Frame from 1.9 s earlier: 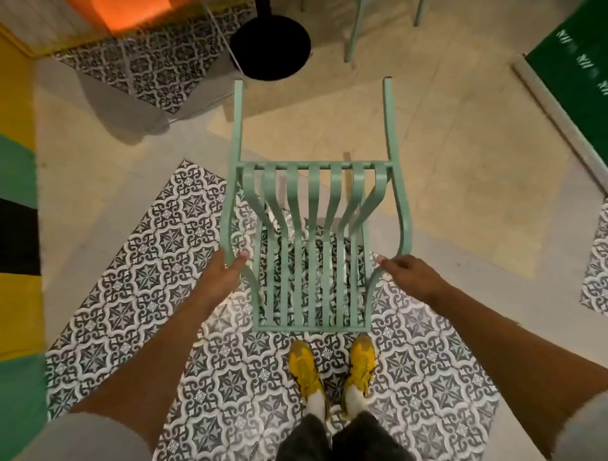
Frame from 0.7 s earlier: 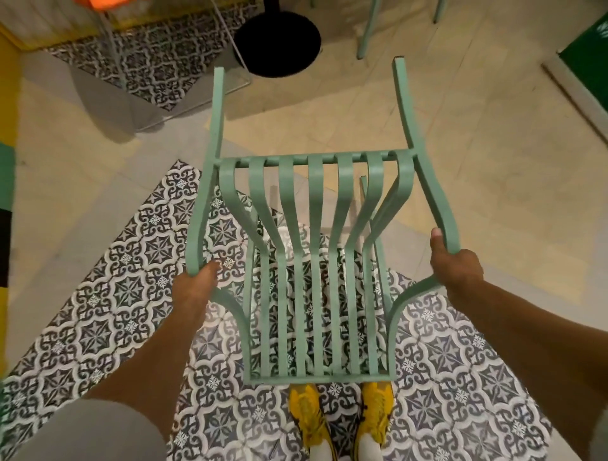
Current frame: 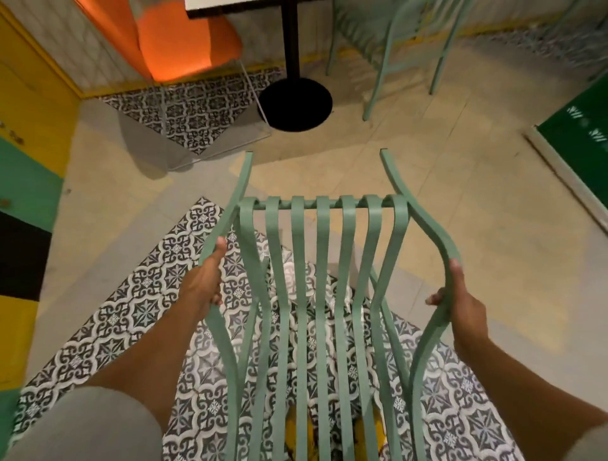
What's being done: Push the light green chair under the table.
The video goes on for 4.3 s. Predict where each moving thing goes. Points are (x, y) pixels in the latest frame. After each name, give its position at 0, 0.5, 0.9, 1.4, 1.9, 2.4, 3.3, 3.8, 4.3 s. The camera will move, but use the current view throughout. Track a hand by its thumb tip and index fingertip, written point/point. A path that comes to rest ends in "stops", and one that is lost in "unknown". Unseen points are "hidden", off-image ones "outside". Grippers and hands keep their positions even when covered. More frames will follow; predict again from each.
light green slatted chair: (321, 290) (317, 289) (328, 295) (334, 302) (334, 306) (338, 317) (338, 310) (350, 320) (349, 328)
left hand: (223, 235)/(225, 272) (217, 249)/(218, 273) (232, 285)/(230, 313) (234, 287)/(233, 299) (243, 318)/(241, 342) (233, 324)/(228, 345) (240, 327)/(226, 290) (312, 353)/(298, 374) (360, 450)/(312, 390)
right hand: (457, 261)/(431, 296) (444, 226)/(422, 274) (463, 201)/(446, 247) (437, 294)/(433, 316) (433, 323)/(443, 350) (441, 334)/(451, 357) (443, 334)/(455, 315) (409, 345)/(428, 383) (406, 389)/(430, 420)

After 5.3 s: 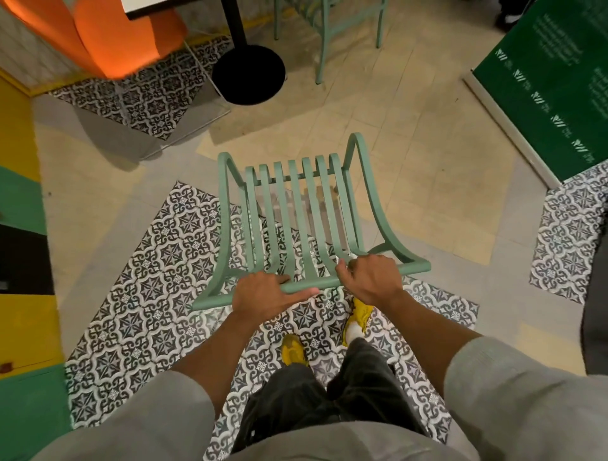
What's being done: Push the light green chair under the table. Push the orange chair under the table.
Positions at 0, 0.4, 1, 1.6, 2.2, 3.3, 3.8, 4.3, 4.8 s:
light green slatted chair: (302, 238) (323, 207) (327, 171) (303, 118) (291, 72) (264, 14) (264, 8) (270, 116) (270, 116)
left hand: (319, 292)/(291, 278) (337, 256)/(305, 248) (342, 220)/(307, 221) (324, 150)/(295, 161) (306, 103)/(282, 119) (277, 35)/(257, 57) (273, 22)/(256, 58) (180, 28)/(171, 41) outside
right hand: (340, 261)/(361, 279) (349, 234)/(376, 245) (354, 195)/(377, 216) (334, 137)/(350, 153) (321, 91)/(339, 101) (293, 34)/(297, 36) (290, 24)/(304, 35) (235, 9)/(241, 15) outside

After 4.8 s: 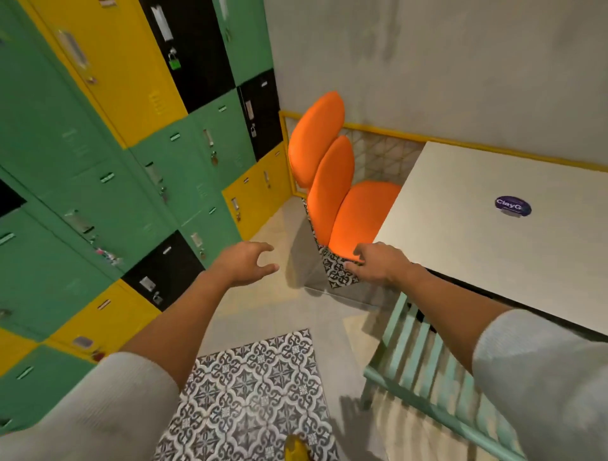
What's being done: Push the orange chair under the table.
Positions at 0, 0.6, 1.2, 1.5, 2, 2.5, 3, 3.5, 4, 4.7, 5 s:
orange padded chair: (342, 200) (342, 200) (342, 200) (342, 200) (363, 204) (356, 218) (354, 219) (348, 209) (355, 207) (370, 207) (369, 206)
left hand: (280, 264)/(272, 246) (252, 191)/(255, 169) (267, 137)/(275, 116) (280, 127)/(299, 105) (291, 117)/(318, 107) (306, 110)/(326, 114) (312, 111)/(326, 115) (307, 95)/(320, 103) (312, 94)/(325, 99) (320, 93)/(336, 98) (320, 88)/(337, 99)
right hand: (343, 262)/(358, 254) (281, 186)/(306, 182) (277, 135)/(301, 127) (280, 130)/(305, 121) (283, 121)/(305, 117) (294, 120)/(308, 135) (296, 114)/(307, 131) (289, 105)/(296, 120) (292, 102)/(300, 120) (306, 102)/(311, 119) (305, 98)/(318, 116)

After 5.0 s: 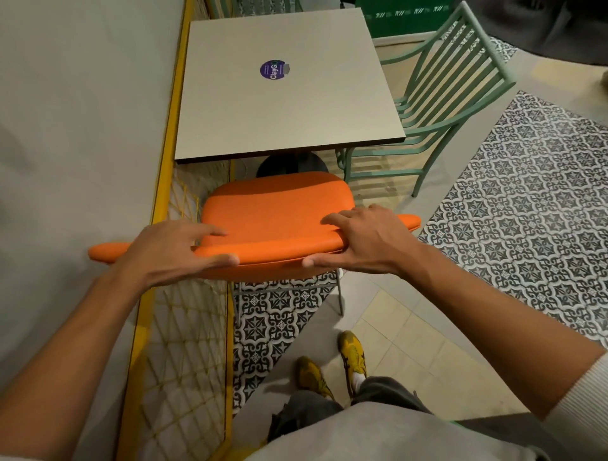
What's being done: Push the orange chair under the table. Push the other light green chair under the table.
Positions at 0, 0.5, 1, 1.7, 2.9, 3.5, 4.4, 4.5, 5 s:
light green slatted chair: (429, 112) (429, 112) (429, 112) (429, 112) (429, 112) (434, 87) (421, 94) (422, 91) (409, 89)
orange padded chair: (274, 236) (289, 236) stops
left hand: (234, 256)/(229, 228) (397, 216)/(377, 188) (585, 218)/(536, 186) outside/(564, 151) (524, 46)/(499, 53) (494, 69)/(479, 73) (497, 40)/(471, 64) (500, 18)/(464, 51) outside
right hand: (309, 258)/(325, 218) (459, 217)/(470, 205) outside outside (542, 10)/(517, 2) (479, 24)/(461, 28) (485, 23)/(465, 29) (485, 11)/(459, 23) outside

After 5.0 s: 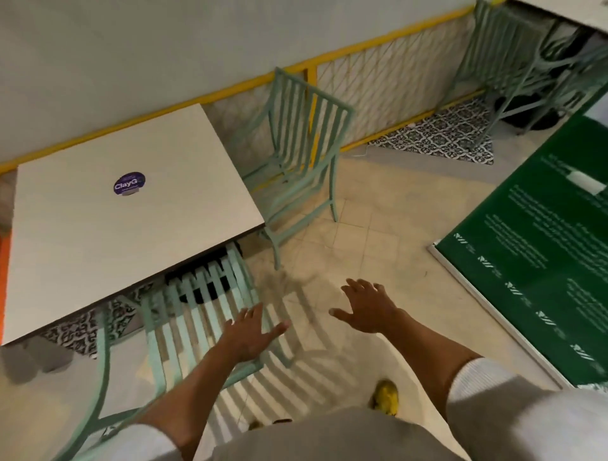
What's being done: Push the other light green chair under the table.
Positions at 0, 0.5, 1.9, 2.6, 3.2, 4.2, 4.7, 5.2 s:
light green slatted chair: (285, 166) (285, 166) (285, 166) (289, 151) (290, 159) (278, 160) (280, 161) (279, 155)
left hand: (288, 320)/(261, 299) (391, 255)/(350, 242) (351, 88)/(332, 109) (330, 100)/(319, 108) (336, 106)/(330, 111) (323, 111)/(318, 116) (321, 111)/(313, 115) (324, 96)/(317, 105)
right hand: (331, 308)/(344, 283) (425, 255)/(427, 230) (342, 70)/(326, 72) (307, 66)/(293, 72) (298, 80)/(296, 88) (293, 79)/(291, 86) (299, 84)/(290, 87) (306, 71)/(293, 74)

